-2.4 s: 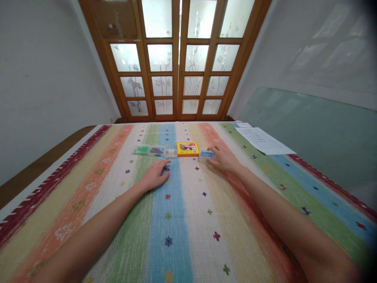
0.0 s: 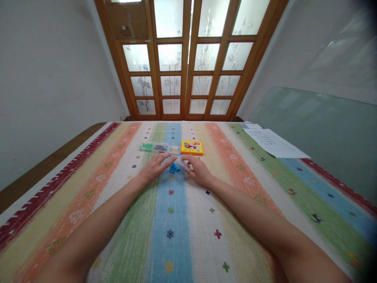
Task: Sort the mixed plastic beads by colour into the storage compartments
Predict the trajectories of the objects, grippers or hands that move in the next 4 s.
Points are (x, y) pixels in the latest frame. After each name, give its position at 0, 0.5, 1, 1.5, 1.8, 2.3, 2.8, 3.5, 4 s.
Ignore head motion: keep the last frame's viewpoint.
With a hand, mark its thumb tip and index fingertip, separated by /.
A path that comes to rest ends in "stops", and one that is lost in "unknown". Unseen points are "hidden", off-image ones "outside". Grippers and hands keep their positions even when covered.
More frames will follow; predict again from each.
clear plastic box for blue beads: (177, 164) (178, 161) (187, 157) (214, 153) stops
yellow cartoon box: (192, 148) (192, 148) (192, 148) (192, 148) (190, 147) (185, 149) (170, 150) (180, 161) (180, 153)
left hand: (165, 164)/(177, 158) (170, 166)/(173, 153) (172, 167)/(172, 155) (172, 166)/(174, 162) (171, 167)/(174, 164) (173, 162)/(171, 149) (168, 159)/(161, 142) (163, 159)/(171, 147) (174, 162)/(177, 147)
right hand: (187, 167)/(181, 161) (184, 167)/(182, 156) (191, 164)/(187, 152) (212, 157)/(212, 147) (192, 155)/(190, 142) (186, 160)/(185, 144) (175, 157)/(172, 143) (191, 184)/(187, 158) (184, 169)/(185, 146)

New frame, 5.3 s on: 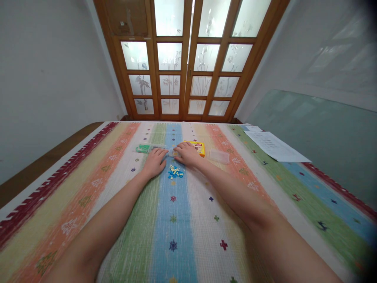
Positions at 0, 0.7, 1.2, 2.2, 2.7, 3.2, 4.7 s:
small clear square box: (173, 152) (174, 159) (177, 162) (175, 164) (171, 158) (171, 159) hidden
clear plastic box for dark beads: (157, 147) (157, 147) (157, 147) (157, 147) (157, 147) (157, 147) (163, 152)
left hand: (166, 161)/(170, 152) (175, 165)/(173, 149) (174, 168)/(178, 154) (174, 154)/(170, 156) (168, 149)/(170, 154) (170, 154)/(171, 157) (171, 157)/(165, 145)
right hand: (175, 157)/(175, 150) (177, 166)/(175, 157) (179, 170)/(182, 160) (178, 162)/(184, 168) (178, 158)/(174, 155) (179, 162)/(172, 155) (173, 158)/(171, 155)

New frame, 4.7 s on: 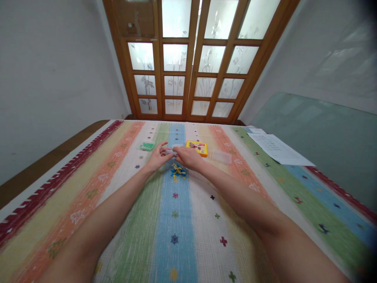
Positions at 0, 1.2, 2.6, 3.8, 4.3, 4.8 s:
clear plastic box for dark beads: (167, 150) (188, 165) (160, 148) (164, 147) stops
clear plastic box for green beads: (147, 146) (147, 146) (145, 147) (173, 160) (178, 165) (180, 158)
left hand: (174, 155)/(169, 144) (177, 170)/(196, 171) (143, 153)/(143, 145) (174, 167)/(169, 153) (167, 177)/(178, 165) (164, 166)/(178, 158)
right hand: (176, 156)/(174, 154) (190, 169)/(188, 160) (164, 153)/(163, 147) (182, 162)/(178, 158) (186, 171)/(184, 168) (186, 169)/(184, 164)

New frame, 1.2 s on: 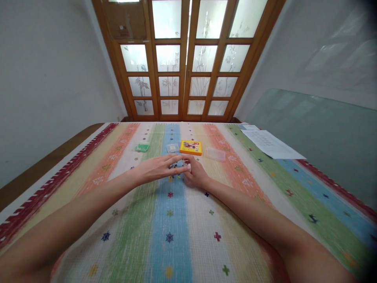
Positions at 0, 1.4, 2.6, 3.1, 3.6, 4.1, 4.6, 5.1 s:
clear plastic box for dark beads: (181, 164) (155, 148) stops
clear plastic box for green beads: (142, 148) (140, 149) (166, 160) (172, 165) (173, 158) (167, 160) (151, 154) (141, 151)
left hand: (171, 170)/(188, 170) (138, 155)/(138, 146) (168, 167)/(163, 154) (161, 177)/(171, 165) (157, 167)/(170, 158) (167, 162)/(166, 155) (147, 158)/(147, 151) (137, 156)/(138, 148)
right hand: (184, 168)/(181, 159) (159, 154)/(158, 148) (177, 162)/(173, 158) (180, 171)/(179, 168) (180, 169)/(178, 164) (175, 169)/(170, 160) (181, 180)/(178, 170) (182, 171)/(180, 172)

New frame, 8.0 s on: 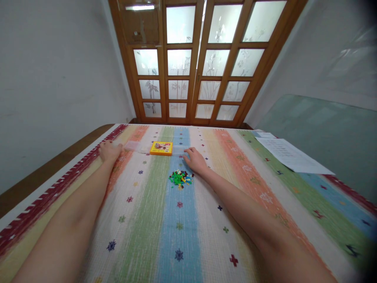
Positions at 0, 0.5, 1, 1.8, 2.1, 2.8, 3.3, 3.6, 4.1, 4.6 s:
clear plastic box for green beads: (114, 144) (130, 141) (127, 142) stops
pile of coloured plastic beads: (181, 178) (181, 178) (181, 178) hidden hidden (145, 167) hidden hidden hidden (145, 169)
left hand: (121, 144)/(112, 143) (133, 145)/(128, 139) (179, 181)/(179, 165) (193, 172)/(190, 173) (182, 169)/(180, 171) (169, 164)/(167, 164) (157, 164)/(157, 165) (156, 164)/(155, 163) (157, 163)/(157, 163) (175, 173)/(176, 169)
right hand: (185, 156)/(184, 151) (177, 158)/(177, 151) (201, 157)/(196, 160) (210, 157)/(206, 161) (207, 159)/(203, 162) (200, 164)/(198, 168) (200, 164)/(197, 169) (200, 165)/(198, 169) (200, 165)/(198, 169) (193, 172)/(191, 172)

